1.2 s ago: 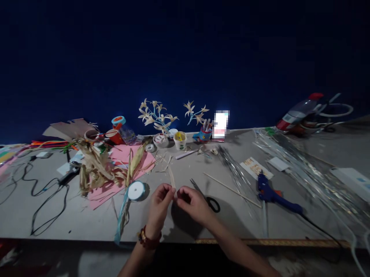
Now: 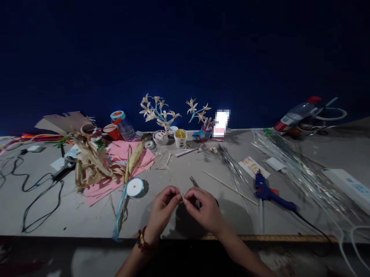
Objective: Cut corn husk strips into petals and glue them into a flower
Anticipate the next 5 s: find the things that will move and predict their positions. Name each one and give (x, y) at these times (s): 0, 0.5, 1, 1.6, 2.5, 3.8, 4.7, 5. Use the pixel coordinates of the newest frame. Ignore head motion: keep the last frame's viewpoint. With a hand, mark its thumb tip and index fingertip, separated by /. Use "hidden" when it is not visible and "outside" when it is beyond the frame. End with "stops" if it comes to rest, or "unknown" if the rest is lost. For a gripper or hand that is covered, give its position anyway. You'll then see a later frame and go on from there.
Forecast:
pale corn husk strip: (182, 195) (177, 181) (173, 188) (174, 186) (182, 185) (186, 183) (186, 184) (187, 190)
left hand: (181, 195)/(179, 196) (180, 194)/(179, 195) (180, 194)/(181, 200) (181, 198)/(182, 197) (184, 202)/(183, 208) (185, 202)/(185, 209) (182, 204)/(183, 208) (183, 208)/(183, 213)

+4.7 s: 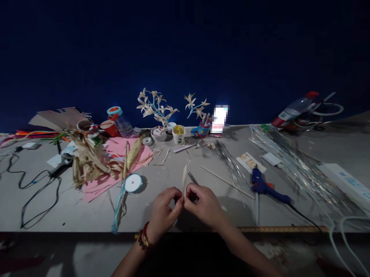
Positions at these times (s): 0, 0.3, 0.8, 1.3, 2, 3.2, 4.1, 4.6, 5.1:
wooden skewer: (228, 183) (228, 183) (228, 183) (228, 183) (228, 183) (233, 187) (190, 193) (197, 194) (191, 202)
pale corn husk strip: (184, 179) (185, 185) (237, 174) (203, 180) (201, 186) (197, 184) (203, 185) (193, 198) (190, 202)
narrow corn husk piece: hidden hidden (138, 169) (153, 160) stops
left hand: (180, 198)/(182, 202) (181, 202)/(181, 207) (138, 171)/(137, 175) (188, 193)/(189, 194) (193, 197)/(189, 204) (191, 191)/(187, 195) (190, 194)/(188, 201) (190, 196)/(187, 204) (189, 201)/(186, 208)
right hand: (185, 199)/(188, 202) (190, 194)/(190, 195) (234, 174)/(237, 180) (196, 185)/(198, 192) (195, 188)/(194, 193) (228, 187)/(226, 189) (191, 194)/(195, 209) (198, 192)/(199, 211) (192, 199)/(197, 221)

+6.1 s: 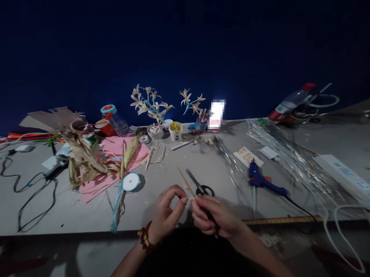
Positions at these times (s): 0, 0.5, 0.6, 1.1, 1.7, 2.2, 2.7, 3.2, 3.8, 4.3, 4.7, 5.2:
wooden skewer: (194, 196) (190, 198) (190, 196) (196, 202) (190, 199) (189, 197) (205, 195) (187, 200) (194, 197) (188, 204) (205, 199) (222, 183)
pale corn husk strip: (190, 199) (188, 200) (188, 200) (192, 204) (185, 190) (192, 191) (194, 198) (190, 192) (190, 201) (185, 191) (193, 201) (177, 185)
left hand: (184, 198)/(184, 203) (184, 200)/(184, 204) (184, 201)/(185, 204) (186, 203)/(184, 208) (185, 199)/(185, 203) (185, 197)/(184, 202) (182, 200)/(182, 204) (186, 201)/(185, 203) (185, 200)/(185, 203) (185, 203)/(186, 204) (182, 203)/(182, 206) (171, 193)/(171, 195)
right hand: (195, 195)/(202, 216) (192, 195)/(196, 217) (193, 195)/(197, 216) (198, 198)/(208, 221) (192, 197)/(199, 219) (190, 198)/(196, 215) (204, 189)/(216, 211) (187, 201)/(195, 218) (194, 196)/(198, 216) (188, 200)/(198, 219) (205, 197)/(217, 219) (221, 181)/(219, 185)

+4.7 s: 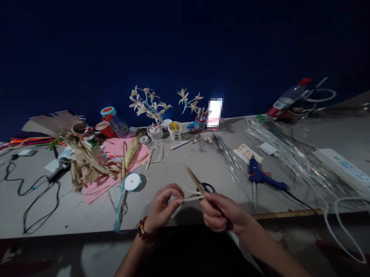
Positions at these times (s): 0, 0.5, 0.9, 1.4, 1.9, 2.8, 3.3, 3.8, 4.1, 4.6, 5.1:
black-handled scissors: (201, 184) (201, 184) (201, 184) (201, 184) (202, 190) (199, 191) (191, 210) (193, 208) (194, 208) (201, 188) (198, 191)
wooden skewer: (204, 195) (222, 180) (226, 184) stops
pale corn husk strip: (193, 198) (177, 183) (181, 187) (181, 191) (168, 186) (170, 184) (172, 184) (173, 184) (173, 184) (176, 188) (187, 198)
left hand: (183, 200)/(182, 203) (172, 191)/(171, 193) (177, 193)/(177, 195) (183, 199)/(181, 198) (173, 191)/(171, 192) (171, 183)/(169, 186) (173, 182)/(172, 186) (175, 182)/(173, 187) (175, 182)/(173, 187) (181, 188)/(178, 193) (188, 200)/(190, 202)
right hand: (205, 193)/(217, 214) (221, 178)/(219, 182) (196, 188)/(194, 188) (186, 202)/(186, 205) (207, 193)/(210, 191) (204, 194)/(205, 192) (196, 222)/(196, 211) (194, 216)/(198, 212) (195, 212)/(201, 211) (187, 194)/(194, 188) (188, 199)/(197, 189)

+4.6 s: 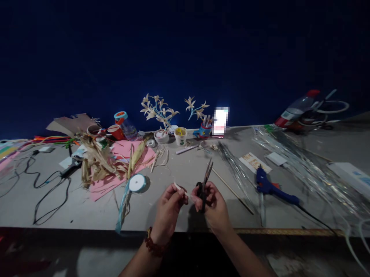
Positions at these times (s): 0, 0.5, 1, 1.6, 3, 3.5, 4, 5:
black-handled scissors: (204, 187) (200, 190) (196, 203) (193, 205) (199, 207) (202, 211) (208, 198) (207, 185)
pale corn husk strip: (180, 190) (190, 200) (187, 188) (187, 186) (186, 194) (187, 195) (185, 202) (185, 186)
left hand: (184, 190)/(181, 195) (191, 202)/(193, 204) (186, 190)/(185, 193) (186, 189)/(185, 192) (186, 193)/(183, 196) (186, 195)/(182, 197) (190, 200)/(184, 201) (190, 190)/(188, 194)
right hand: (190, 196)/(197, 192) (191, 201)/(200, 193) (190, 216)/(195, 216) (186, 217)/(195, 215) (197, 225)/(207, 220) (199, 225)/(212, 222) (202, 213)/(207, 203) (194, 197)/(202, 193)

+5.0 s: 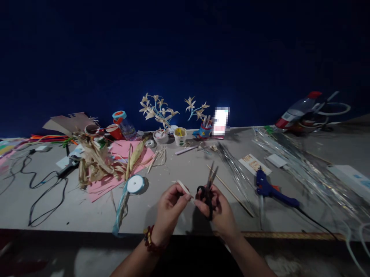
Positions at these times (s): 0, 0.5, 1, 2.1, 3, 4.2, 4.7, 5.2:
black-handled scissors: (208, 190) (201, 210) (201, 210) (207, 209) (214, 194) (201, 210) stops
pale corn husk strip: (184, 189) (184, 187) (184, 188) (189, 192) (193, 195) stops
left hand: (189, 193)/(187, 197) (189, 192)/(188, 196) (189, 193)/(186, 196) (193, 199)/(191, 207) (192, 198)/(190, 203) stops
right hand: (193, 200)/(202, 196) (199, 225)/(207, 220) (198, 226)/(207, 221) (205, 221)/(209, 218) (203, 203)/(207, 200) (198, 223)/(205, 224) stops

